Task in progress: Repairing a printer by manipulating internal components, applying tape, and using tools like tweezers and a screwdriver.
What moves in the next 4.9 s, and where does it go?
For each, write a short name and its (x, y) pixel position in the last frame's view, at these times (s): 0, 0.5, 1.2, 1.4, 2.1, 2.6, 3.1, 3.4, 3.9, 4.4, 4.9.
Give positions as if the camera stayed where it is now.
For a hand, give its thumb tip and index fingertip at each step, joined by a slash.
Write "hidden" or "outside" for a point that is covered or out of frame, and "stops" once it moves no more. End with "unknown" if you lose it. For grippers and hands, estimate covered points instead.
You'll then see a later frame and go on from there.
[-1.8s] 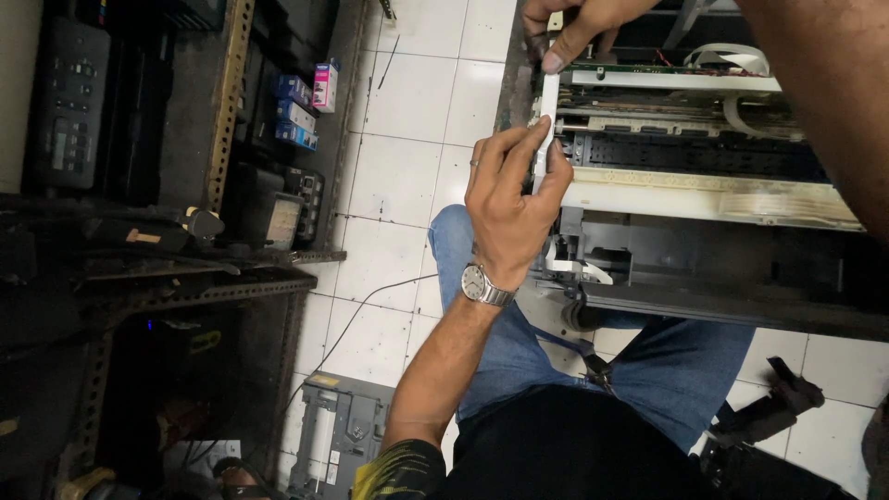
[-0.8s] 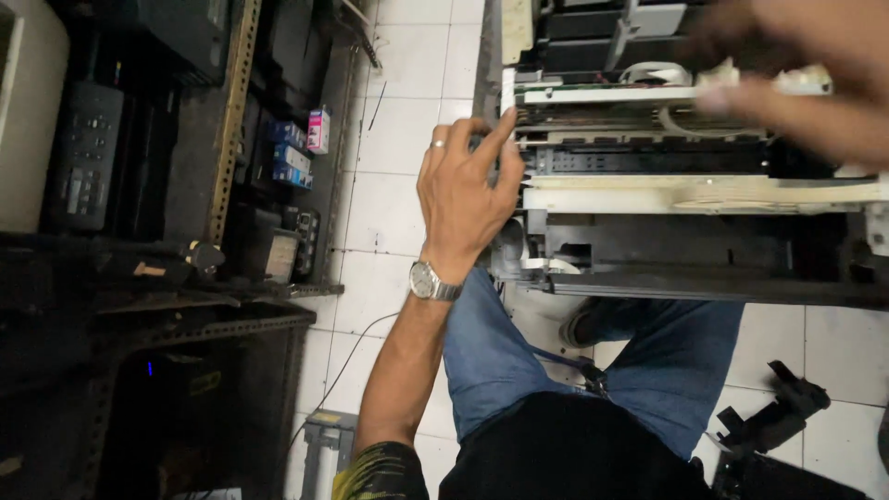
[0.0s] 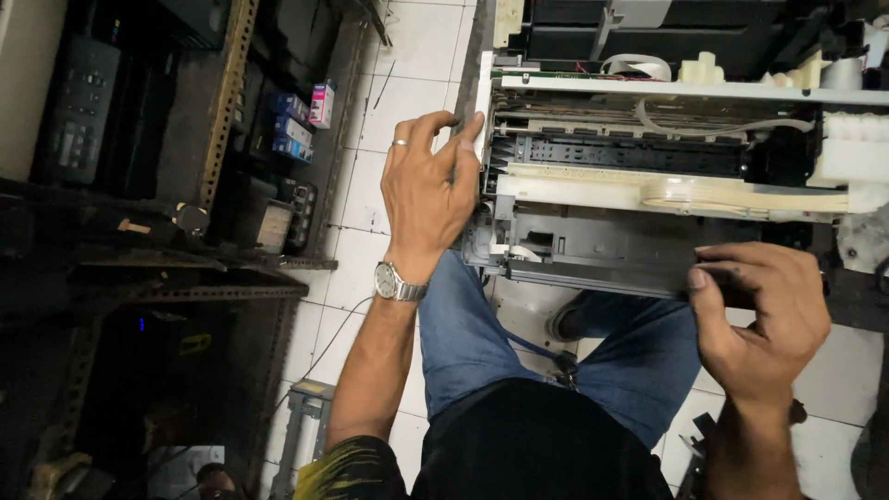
white flat ribbon cable: (481, 136) (482, 148) (477, 153) (487, 149) (492, 149) (490, 153) (488, 164) (498, 163) (511, 169) stops
left hand: (466, 143)/(482, 116) (466, 143)/(490, 118) (480, 211)/(465, 169) (492, 205)/(476, 167) (484, 201)/(478, 167) (494, 206)/(477, 166) (479, 216)/(470, 209) (493, 205)/(482, 189) (497, 209)/(512, 202) (495, 213)/(497, 202) (500, 212)/(497, 205)
right hand: (697, 270)/(713, 273) (690, 272)/(705, 274) (683, 259)/(696, 259) (686, 249)/(696, 255) (694, 241)/(702, 245) (686, 244)/(692, 247) (718, 246)/(714, 239) (529, 297)/(544, 283) (498, 276)/(521, 228) (501, 269)/(527, 230) (495, 279)/(516, 246)

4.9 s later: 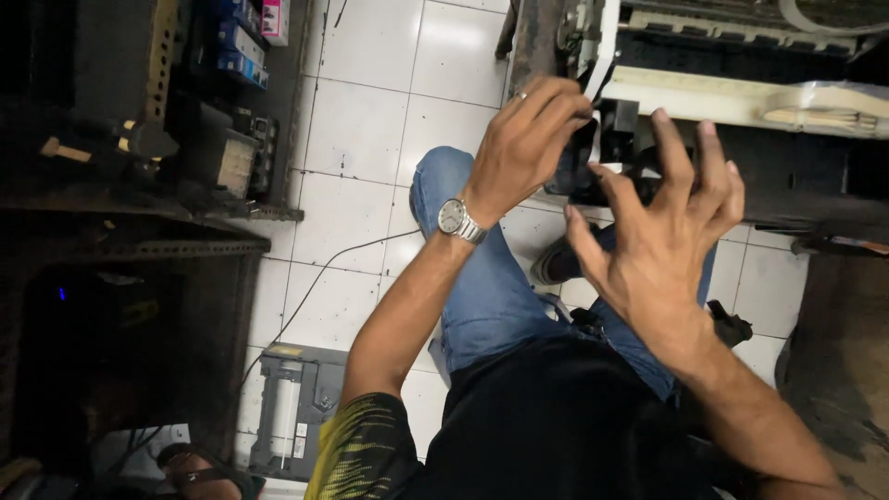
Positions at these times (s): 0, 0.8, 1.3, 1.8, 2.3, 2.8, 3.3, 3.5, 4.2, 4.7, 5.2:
white flat ribbon cable: (603, 62) (602, 45) (604, 48) (605, 51) (600, 61) (599, 58) (595, 50) (589, 50) (608, 42) (618, 48) (620, 51)
left hand: (580, 121)/(586, 108) (597, 101)/(582, 78) (580, 132)/(590, 124) (596, 141)/(592, 110) (590, 150)/(597, 109) (582, 144)/(601, 107) (577, 123)/(568, 85) (588, 108)/(568, 75) (591, 109)/(592, 67) (598, 103)/(602, 62) (603, 105)/(608, 65)
right hand: (570, 204)/(599, 163) (575, 208)/(594, 178) (646, 220)/(652, 205) (625, 221)/(637, 207) (615, 226)/(621, 213) (615, 234)/(620, 217) (646, 252)/(649, 240) (650, 261)/(652, 251) (542, 251)/(564, 192) (511, 224)/(577, 145) (515, 205)/(581, 139)

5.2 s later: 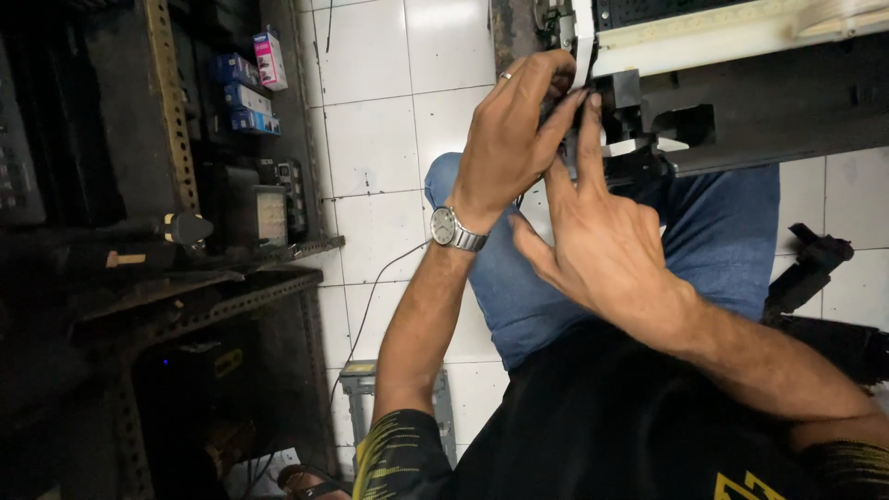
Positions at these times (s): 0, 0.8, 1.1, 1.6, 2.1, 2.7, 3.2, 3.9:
white flat ribbon cable: (585, 42) (589, 38) (587, 44) (569, 50) (551, 51) stops
left hand: (582, 100)/(575, 63) (585, 96)/(579, 55) (558, 110)/(577, 62) (565, 115)/(555, 102) (553, 110)/(542, 108) (548, 111)/(539, 108) (548, 109)/(539, 108) (550, 121)/(535, 112)
right hand: (519, 219)/(569, 137) (525, 241)/(558, 151) (527, 236)/(562, 152) (534, 240)/(554, 155) (547, 246)/(549, 165) (546, 250)/(549, 159) (545, 250)/(550, 161) (550, 255)/(554, 166)

